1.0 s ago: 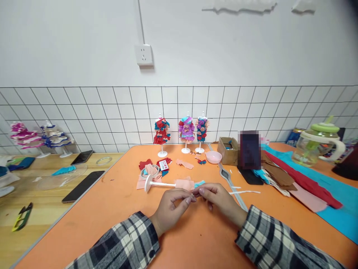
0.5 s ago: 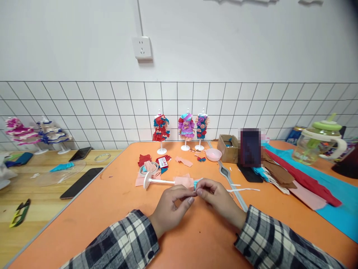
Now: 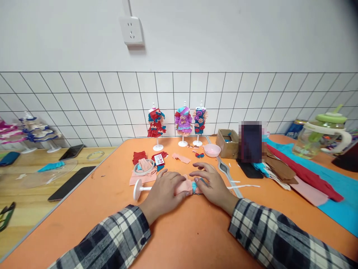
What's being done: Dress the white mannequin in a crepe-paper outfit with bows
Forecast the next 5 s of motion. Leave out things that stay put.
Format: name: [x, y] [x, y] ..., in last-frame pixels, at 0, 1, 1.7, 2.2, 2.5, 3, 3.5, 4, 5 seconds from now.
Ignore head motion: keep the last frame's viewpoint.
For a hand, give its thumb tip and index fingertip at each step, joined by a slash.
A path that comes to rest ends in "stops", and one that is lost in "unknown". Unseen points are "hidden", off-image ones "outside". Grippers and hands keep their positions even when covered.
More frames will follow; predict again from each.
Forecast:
white mannequin in pink and blue outfit: [182, 188] [185, 194] [186, 194] [184, 196] [184, 196] [184, 197] [183, 195] [182, 194] [182, 198]
left hand: [190, 193]/[188, 182] [191, 197]/[192, 191] [190, 198]/[192, 192] [188, 200]/[191, 191] [189, 200]/[191, 190] [188, 200]/[188, 190] [190, 200]/[189, 188] [188, 199]/[187, 188] [190, 203]/[187, 191]
right hand: [195, 179]/[189, 177] [197, 186]/[190, 188] [195, 183]/[190, 186] [184, 183]/[191, 187] [185, 185]/[182, 185] [188, 176]/[184, 172] [183, 184]/[181, 185] [185, 180]/[183, 180] [189, 191]/[186, 192]

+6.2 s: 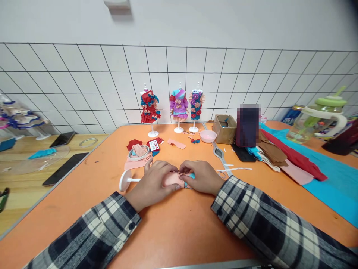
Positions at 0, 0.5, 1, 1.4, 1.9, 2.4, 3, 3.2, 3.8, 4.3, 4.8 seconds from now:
white mannequin in pink and blue outfit: [173, 179] [174, 182] [173, 175] [171, 169] [171, 165] [186, 140] [195, 150] [201, 153] [195, 150] [201, 163] [203, 161]
left hand: [180, 185]/[178, 176] [178, 184]/[178, 179] [173, 179]/[177, 168] [173, 177]/[174, 154] [155, 171]/[158, 167] [184, 159]/[184, 159] [190, 166]/[191, 165] [190, 167]/[191, 166] [184, 164]/[185, 162] [191, 172]/[194, 174] [193, 173]/[195, 173]
right hand: [182, 176]/[181, 173] [182, 176]/[181, 177] [192, 186]/[186, 163] [191, 172]/[186, 155] [206, 157]/[195, 151] [200, 152]/[199, 137] [202, 148]/[199, 145] [208, 148]/[203, 137] [208, 162]/[200, 132] [211, 162]/[211, 163] [220, 161]/[209, 158]

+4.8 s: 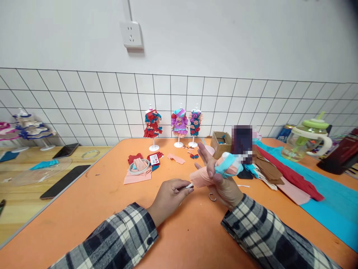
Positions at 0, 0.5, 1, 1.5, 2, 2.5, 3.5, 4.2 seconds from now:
white mannequin in pink and blue outfit: [201, 177] [183, 159] [194, 165] [175, 156] [179, 150] stops
small metal scissors: [212, 195] [212, 195] [208, 188] [205, 183] [204, 181] [202, 179] [202, 179] [204, 171]
long red crepe paper sheet: [134, 158] [134, 158] [134, 158] [134, 158] [134, 158] [134, 158] [134, 158] [120, 152]
left hand: [192, 189]/[194, 189] [181, 175]/[185, 181] [189, 184]/[192, 191] [177, 168]/[181, 169] [181, 170]/[181, 165] [180, 175]/[183, 173] [120, 157]/[121, 152] [119, 154]/[117, 152]
right hand: [215, 178]/[206, 174] [200, 168]/[198, 156] [193, 175]/[190, 176] [208, 193]/[210, 190] [205, 185]/[201, 188] [206, 181]/[202, 179] [213, 180]/[209, 184] [210, 176]/[208, 176]

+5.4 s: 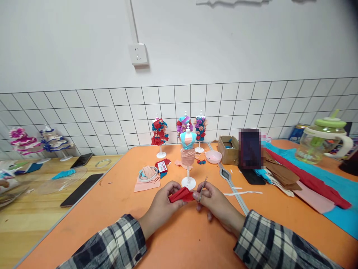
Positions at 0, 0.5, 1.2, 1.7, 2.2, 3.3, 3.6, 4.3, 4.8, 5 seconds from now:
small metal scissors: [202, 191] [199, 196] [210, 190] [212, 188] [217, 186] [194, 222] [195, 221] [194, 233] stops
long red crepe paper sheet: [182, 195] [189, 210] [191, 205] [192, 203] [191, 210] [185, 198] [185, 197] [187, 214] stops
left hand: [186, 201]/[182, 193] [194, 210]/[188, 204] [179, 202]/[173, 198] [175, 204]/[172, 199] [170, 217]/[168, 224] [180, 201]/[176, 191] [178, 197]/[176, 184] [183, 222]/[184, 217] [183, 220]/[186, 213] [185, 221]/[183, 227]
right hand: [193, 192]/[198, 192] [191, 208]/[197, 201] [206, 198]/[205, 190] [208, 199]/[205, 189] [211, 197]/[209, 191] [190, 237]/[190, 243] [192, 239]/[195, 246] [205, 263]/[190, 262] [202, 261]/[197, 261] [203, 259]/[189, 260]

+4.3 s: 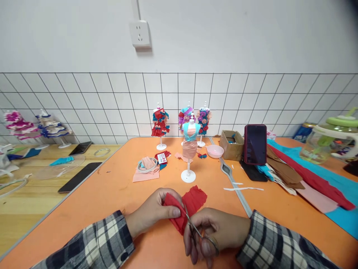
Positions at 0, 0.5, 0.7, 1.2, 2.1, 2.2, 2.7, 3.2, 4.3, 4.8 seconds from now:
long red crepe paper sheet: [185, 207] [186, 208] [187, 208] [187, 209] [189, 208] [189, 207] [190, 208] [189, 205] [191, 207] [192, 208]
left hand: [181, 215]/[182, 210] [181, 213]/[184, 206] [183, 215]/[181, 220] [184, 213]/[185, 214] [185, 214]/[183, 218] [185, 214]/[183, 220] [188, 219]/[183, 221] [182, 212]/[186, 206] [180, 209]/[186, 204] [186, 220]/[183, 221]
right hand: [204, 258]/[187, 255] [200, 256]/[194, 254] [202, 254]/[186, 253] [206, 246]/[189, 257] [207, 240]/[195, 252] [207, 237]/[198, 253] [205, 242]/[197, 253] [202, 247]/[191, 250] [201, 247]/[186, 248] [201, 245]/[186, 255]

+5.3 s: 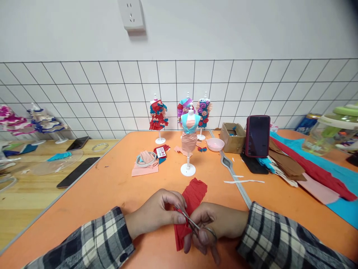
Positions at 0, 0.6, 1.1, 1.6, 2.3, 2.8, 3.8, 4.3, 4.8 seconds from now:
small metal scissors: [192, 223] [191, 224] [206, 183] [210, 172] [208, 173] [207, 172] [206, 172] [206, 172] [200, 177]
long red crepe paper sheet: [191, 204] [191, 203] [195, 196] [206, 184] [204, 186] stops
small red crepe paper offcut: hidden hidden [179, 229] [161, 231] [150, 186] hidden hidden [142, 169] [142, 169]
folded pink crepe paper: [145, 170] [145, 170] [145, 170] [145, 170] [145, 170] [145, 170] [145, 170] [145, 170] [160, 172]
left hand: [189, 223]/[186, 222] [192, 230]/[186, 227] [187, 223]/[192, 220] [165, 229]/[181, 214] [148, 175]/[148, 179] [134, 172]/[139, 175] [140, 166]/[139, 167] [138, 169]/[141, 170] [158, 187]/[168, 184]
right hand: [201, 243]/[184, 254] [199, 241]/[190, 259] [201, 202]/[191, 198] [213, 182]/[211, 174] [212, 184]/[209, 174] [212, 184]/[209, 173] [211, 185]/[208, 173] [211, 185]/[208, 174] [205, 190]/[202, 179]

